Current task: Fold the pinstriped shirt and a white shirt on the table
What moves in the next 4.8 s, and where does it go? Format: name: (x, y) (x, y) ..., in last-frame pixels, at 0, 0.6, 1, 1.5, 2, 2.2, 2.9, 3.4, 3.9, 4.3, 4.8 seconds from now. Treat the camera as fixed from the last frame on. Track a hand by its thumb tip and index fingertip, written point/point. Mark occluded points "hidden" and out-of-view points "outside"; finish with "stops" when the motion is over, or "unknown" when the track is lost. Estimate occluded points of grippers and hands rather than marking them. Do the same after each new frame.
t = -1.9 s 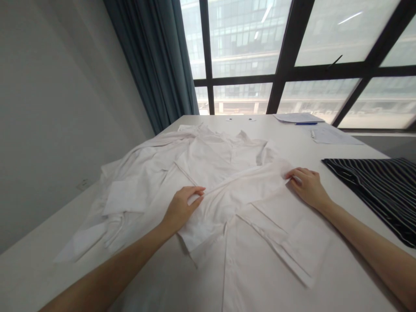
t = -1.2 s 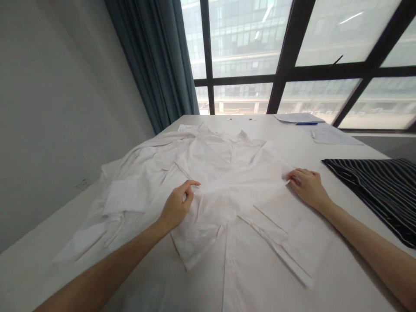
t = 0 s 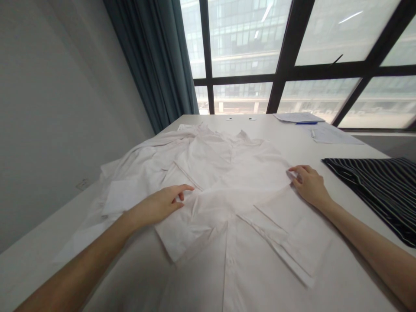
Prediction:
left hand: (183, 201)/(193, 192) (211, 224)/(211, 214) (211, 231)/(209, 223) (212, 238)/(210, 245) (196, 206)/(198, 201) (196, 204)/(200, 199) (216, 231)/(225, 222) (215, 243)/(214, 237) (216, 245)/(214, 243) (213, 240)/(216, 243) (216, 230)/(217, 234)

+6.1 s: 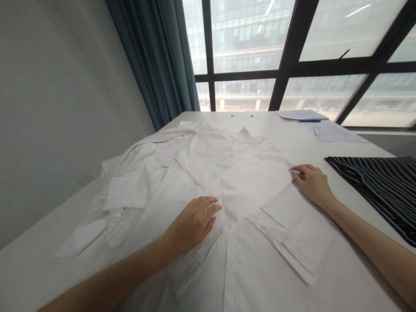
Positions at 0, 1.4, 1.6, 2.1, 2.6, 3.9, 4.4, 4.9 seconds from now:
left hand: (211, 216)/(222, 211) (201, 204)/(197, 205) (196, 201)/(197, 203) (190, 200)/(198, 203) (190, 199)/(198, 202) (194, 203)/(193, 196) (217, 228)/(217, 232) (214, 227)/(216, 229)

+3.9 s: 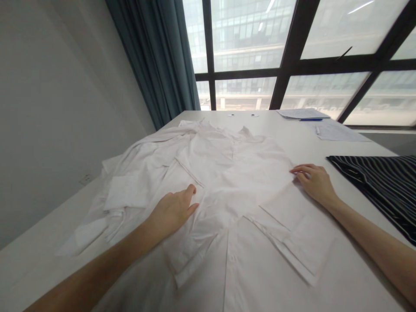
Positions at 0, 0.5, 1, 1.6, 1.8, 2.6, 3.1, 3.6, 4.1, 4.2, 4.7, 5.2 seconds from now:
left hand: (194, 202)/(194, 195) (218, 228)/(218, 231) (215, 226)/(217, 229) (184, 202)/(192, 202) (207, 215)/(212, 210) (202, 261)/(218, 226) (182, 239)/(200, 234) (189, 237)/(200, 235) (195, 251)/(217, 234) stops
right hand: (297, 173)/(291, 174) (297, 174)/(291, 174) (298, 173)/(291, 174) (298, 173)/(291, 173) (297, 173)/(290, 172) (287, 176)/(278, 168) (287, 176)/(279, 169) (288, 178)/(279, 170) (247, 194)/(235, 184) (238, 193)/(229, 183) (259, 154)/(259, 149) (262, 146)/(265, 142)

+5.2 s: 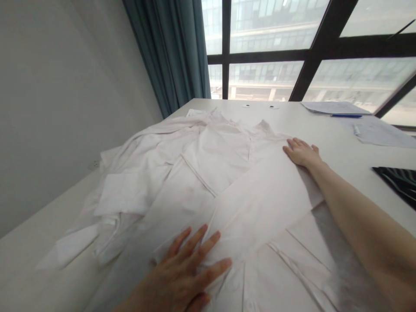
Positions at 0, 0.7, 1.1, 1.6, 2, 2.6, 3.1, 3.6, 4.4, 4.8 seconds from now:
left hand: (201, 284)/(228, 264) (206, 275)/(220, 244) (206, 278)/(222, 247) (204, 274)/(222, 245) (203, 276)/(224, 249) (204, 279)/(225, 251) (205, 284)/(224, 251) stops
right hand: (285, 146)/(287, 141) (237, 213)/(226, 193) (287, 171)/(285, 159) (295, 166)/(291, 154) (234, 219)/(226, 197) (271, 163)/(271, 154) (280, 151)/(284, 145) (283, 146)/(287, 141) (247, 195)/(238, 182) (279, 185)/(272, 170)

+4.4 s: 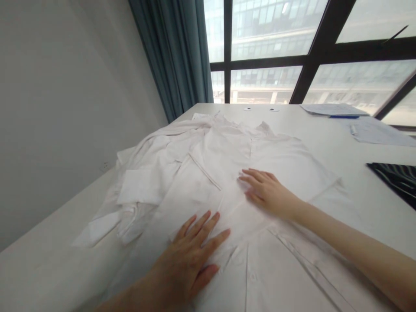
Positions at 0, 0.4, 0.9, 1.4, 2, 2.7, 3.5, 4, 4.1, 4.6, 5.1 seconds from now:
left hand: (214, 263)/(230, 234) (213, 262)/(230, 235) (214, 262)/(231, 235) (215, 279)/(236, 256) (213, 293)/(238, 263) (218, 222)/(231, 206) (205, 146)/(201, 137) (202, 144)/(203, 137) (199, 144)/(202, 138) (249, 150)/(248, 142) (254, 153)/(253, 144)
right hand: (249, 188)/(241, 177) (278, 180)/(273, 167) (295, 162)/(294, 155) (300, 164)/(292, 161) (306, 162)/(303, 158) (308, 161)/(306, 157) (311, 160)/(310, 151) (315, 162)/(311, 151) (315, 162)/(311, 152) (310, 162)/(307, 155) (276, 142)/(275, 133)

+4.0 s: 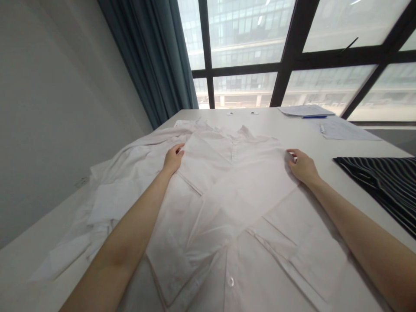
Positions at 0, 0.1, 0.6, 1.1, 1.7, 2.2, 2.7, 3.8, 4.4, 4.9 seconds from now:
white button-up shirt: (233, 228) (232, 228) (233, 231) (232, 234) (229, 236) stops
left hand: (183, 152)/(184, 145) (180, 152)/(183, 146) (230, 154)/(229, 147) (235, 156)/(234, 148) (228, 147)/(225, 137) (218, 133)/(216, 128) (223, 148)/(224, 135) (221, 149)/(226, 137) (231, 151)/(227, 143) (219, 146)/(220, 140)
right hand: (289, 161)/(286, 151) (289, 161)/(286, 152) (285, 161)/(283, 155) (254, 144)/(254, 136) (250, 138)/(249, 137) (251, 146)/(246, 147) (257, 136)/(256, 135) (254, 141)/(249, 133) (245, 147)/(244, 141) (254, 143)/(257, 136)

